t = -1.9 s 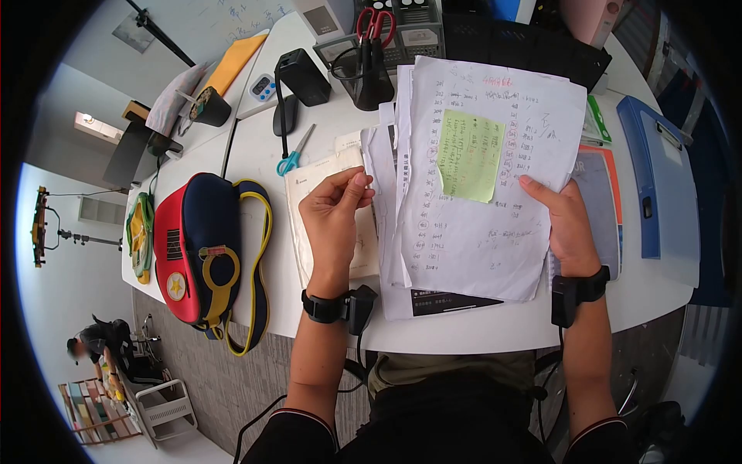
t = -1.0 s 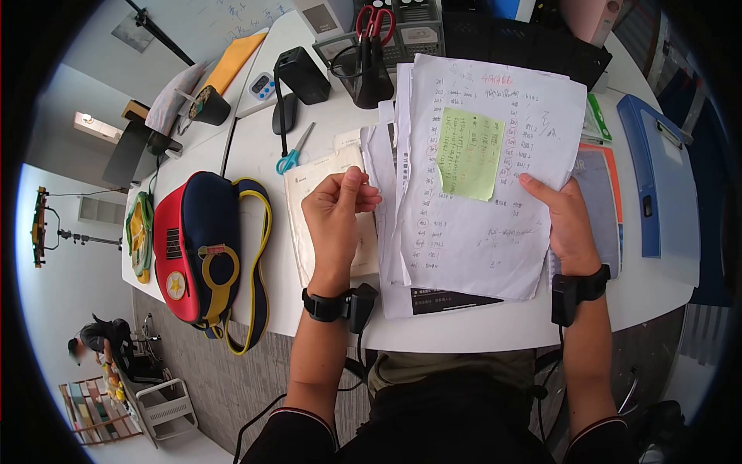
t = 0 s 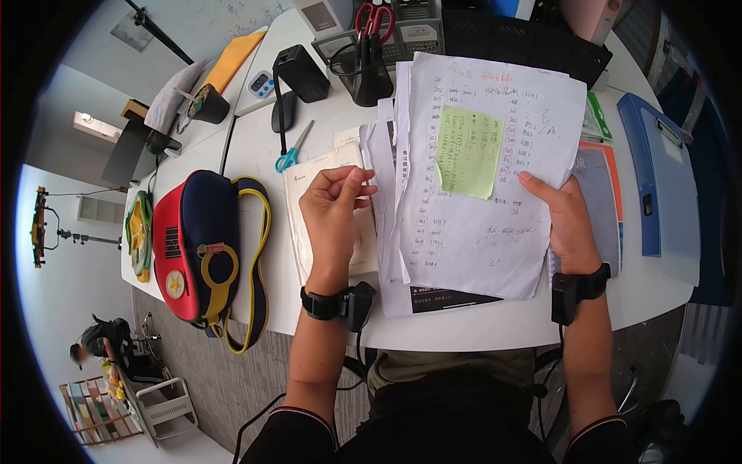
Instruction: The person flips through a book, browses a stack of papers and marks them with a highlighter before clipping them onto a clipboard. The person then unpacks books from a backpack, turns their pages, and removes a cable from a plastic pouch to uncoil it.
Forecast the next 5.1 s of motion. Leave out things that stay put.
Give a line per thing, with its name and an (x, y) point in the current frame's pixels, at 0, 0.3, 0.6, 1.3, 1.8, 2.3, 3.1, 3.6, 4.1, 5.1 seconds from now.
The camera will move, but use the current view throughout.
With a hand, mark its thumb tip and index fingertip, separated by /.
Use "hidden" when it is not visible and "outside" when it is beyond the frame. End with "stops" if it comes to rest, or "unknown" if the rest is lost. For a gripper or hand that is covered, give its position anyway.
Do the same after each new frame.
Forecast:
left hand: (356, 169)/(359, 169) (347, 163)/(362, 186) (338, 163)/(357, 201) (351, 166)/(361, 163) (356, 166)/(355, 175) (368, 171)/(357, 185) (370, 173)/(354, 172) (346, 167)/(352, 163) (345, 161)/(349, 163) (346, 171)/(323, 153)

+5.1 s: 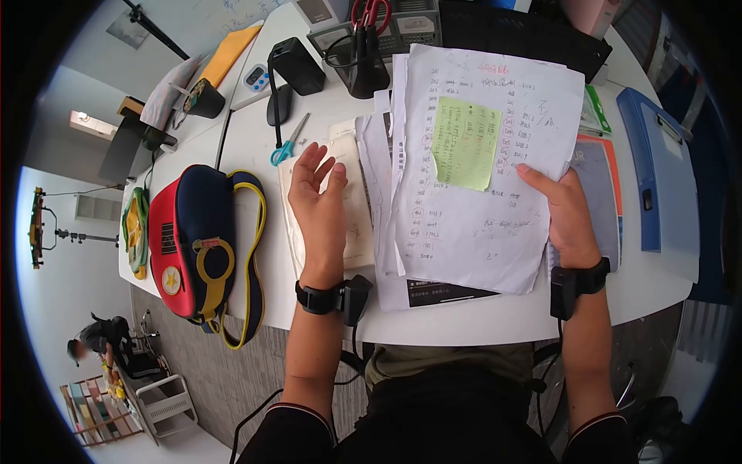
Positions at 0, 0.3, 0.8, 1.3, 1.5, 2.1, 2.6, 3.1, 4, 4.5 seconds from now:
stack of handwritten papers with green sticky note: (481, 168) (484, 168) (599, 169) (573, 172) (491, 158) (484, 165) (553, 195) (478, 176) (483, 166) (470, 185)
printed sheet with cafe photo: (441, 295) (441, 295) (441, 295) (428, 206) (392, 207) hidden hidden hidden hidden hidden
printed sheet with dark screenshot: hidden hidden hidden hidden hidden hidden (426, 184) (420, 300) (367, 160) (342, 156)
left hand: (341, 163)/(318, 145) (356, 170)/(343, 150) (402, 193)/(364, 158) (396, 195)/(362, 160) (376, 174)/(361, 152) (365, 168)/(372, 164) (360, 171)/(351, 150) (386, 186)/(387, 178) (363, 169)/(365, 158) (371, 176)/(361, 155)
right hand: (522, 169)/(517, 146) (526, 165)/(518, 146) (577, 136)/(526, 139) (562, 146)/(518, 169) (528, 161)/(525, 136) (538, 173)/(537, 141) (556, 162)/(538, 146) (533, 174)/(528, 145) (533, 171)/(542, 133) (535, 185)/(537, 140)

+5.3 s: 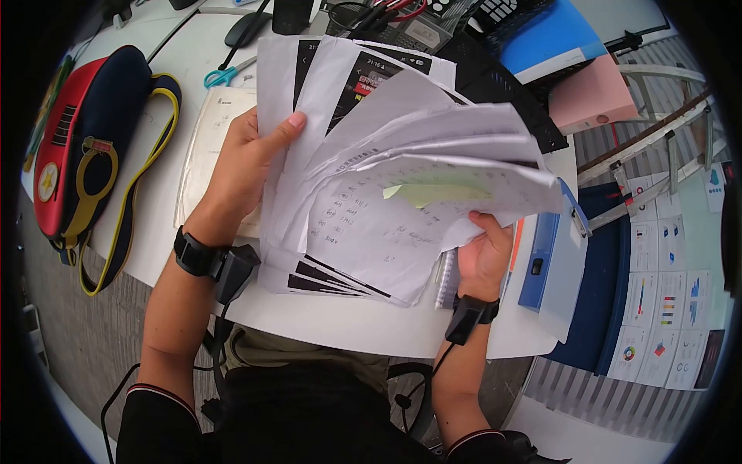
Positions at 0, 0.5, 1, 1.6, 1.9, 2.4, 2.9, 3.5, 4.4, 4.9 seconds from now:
stack of handwritten papers with green sticky note: (406, 191) (396, 193) (389, 195) (439, 294) (388, 214) (390, 217) (456, 118) (404, 132) (493, 194) (532, 248)
printed sheet with dark screenshot: (290, 93) (292, 94) (350, 91) (360, 156) (377, 117) hidden hidden hidden hidden hidden
printed sheet with car photo: hidden hidden hidden hidden hidden hidden (352, 255) (352, 255) (340, 186) (356, 165)
left hand: (305, 115)/(307, 112) (301, 111)/(313, 111) (288, 100)/(310, 110) (278, 94)/(307, 106) (287, 99)/(324, 118) (353, 202)/(359, 170) (355, 191)/(354, 167) (316, 182)/(321, 140) (309, 134)/(304, 128) (300, 113)/(300, 111)
right hand: (473, 218)/(492, 183) (460, 215)/(474, 179) (462, 215)/(477, 183) (498, 231)/(491, 241) (481, 198)/(476, 171) (460, 206)/(475, 172) (482, 215)/(473, 193) (484, 210)/(474, 190) (501, 203)/(483, 181) (521, 221)/(483, 201)

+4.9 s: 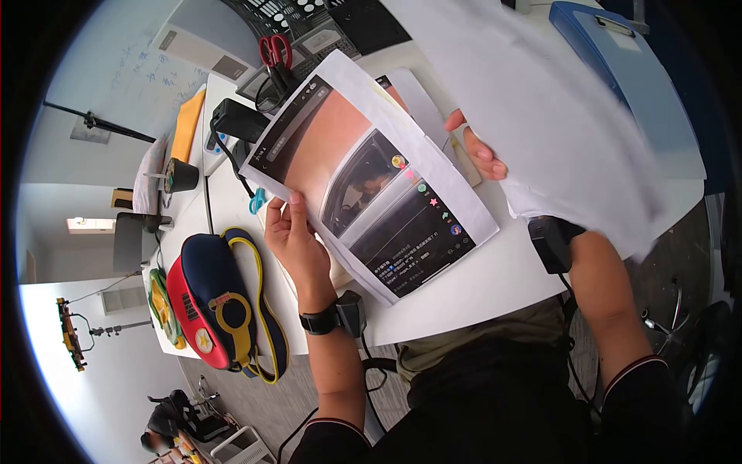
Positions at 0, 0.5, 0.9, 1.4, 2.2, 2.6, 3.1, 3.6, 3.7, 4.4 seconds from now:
stack of handwritten papers with green sticky note: (545, 116) (363, 160) (359, 164) (340, 175) (241, 284) (307, 245) (332, 250) (333, 273) (321, 274) (381, 143)
left hand: (292, 195)/(294, 191) (304, 202)/(297, 185) (274, 209)/(279, 179) (284, 199)/(285, 179) (287, 177)/(301, 145) (264, 141)/(270, 121) (310, 190)/(289, 161) (304, 208)/(293, 191) (314, 207)/(303, 187) (351, 209)/(338, 189)
right hand: (501, 103)/(451, 124) (435, 161)/(433, 143) (436, 167)/(431, 153) (431, 186)/(417, 156) (497, 208)/(456, 53) (415, 279)/(359, 201) (435, 314)/(374, 245) (448, 293)/(399, 210) (431, 259)/(388, 179) (456, 99)/(441, 98)

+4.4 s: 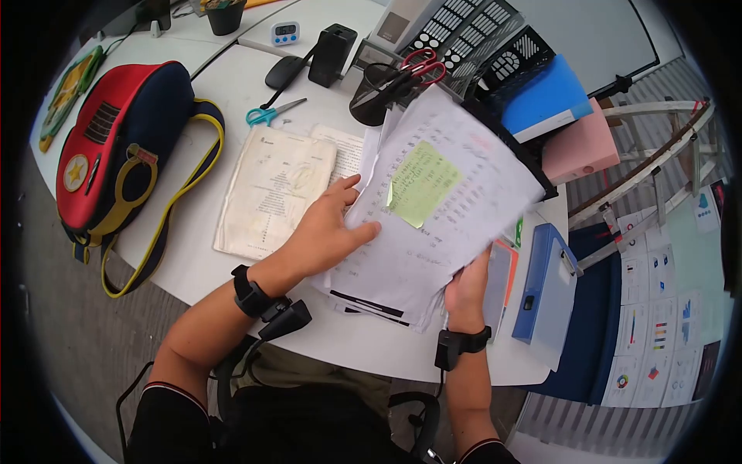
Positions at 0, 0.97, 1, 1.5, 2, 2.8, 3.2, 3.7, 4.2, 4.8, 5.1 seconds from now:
stack of handwritten papers with green sticky note: (429, 209) (465, 200) (475, 198) (421, 186) (426, 136) (369, 213) (376, 238) (381, 243) stops
yellow highlighter: hidden hidden hidden hidden hidden (448, 213) (450, 221) (439, 254) (527, 265) (410, 273) (399, 275)
translucent highlighter cap: hidden hidden hidden hidden hidden hidden hidden (411, 275) (377, 252) (361, 194) (359, 196)
left hand: (370, 225)/(364, 198) (392, 263)/(402, 221) (390, 260)/(399, 225) (351, 217)/(350, 168) (389, 237)/(378, 192) (356, 201)/(353, 190) (368, 223)/(365, 212) (375, 194)/(370, 167) (386, 254)/(359, 272) (374, 190)/(355, 221) (379, 195)/(357, 222)
right hand: (490, 235)/(467, 218) (488, 259)/(507, 227) (494, 258)/(513, 226) (501, 241)/(499, 204) (468, 224)/(463, 206) (437, 226)/(450, 217) (450, 238)/(440, 235) (429, 248)/(417, 255) (519, 255)/(494, 252) (397, 263)/(393, 258) (382, 268)/(382, 262)

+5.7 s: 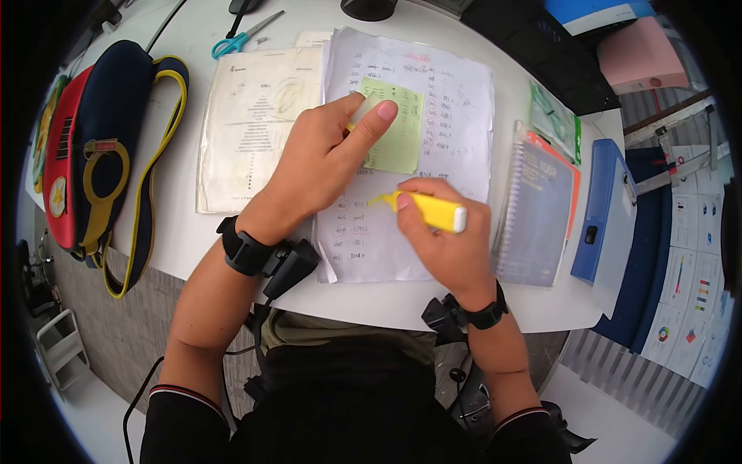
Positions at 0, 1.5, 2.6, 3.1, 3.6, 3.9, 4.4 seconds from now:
yellow highlighter: (425, 209) (476, 189) (485, 205) (496, 187) (484, 198) (488, 197) (504, 195)
translucent highlighter cap: (364, 113) (367, 116) (371, 119) (374, 120) stops
left hand: (391, 107)/(349, 149) (396, 114)/(358, 150) (401, 121)/(356, 152) (402, 125)/(354, 152) stops
right hand: (403, 202)/(405, 193) (464, 183)/(465, 170) (474, 206)/(474, 200) (488, 183)/(486, 172) (475, 199)/(473, 191) (483, 196)/(481, 188) (495, 194)/(493, 190)

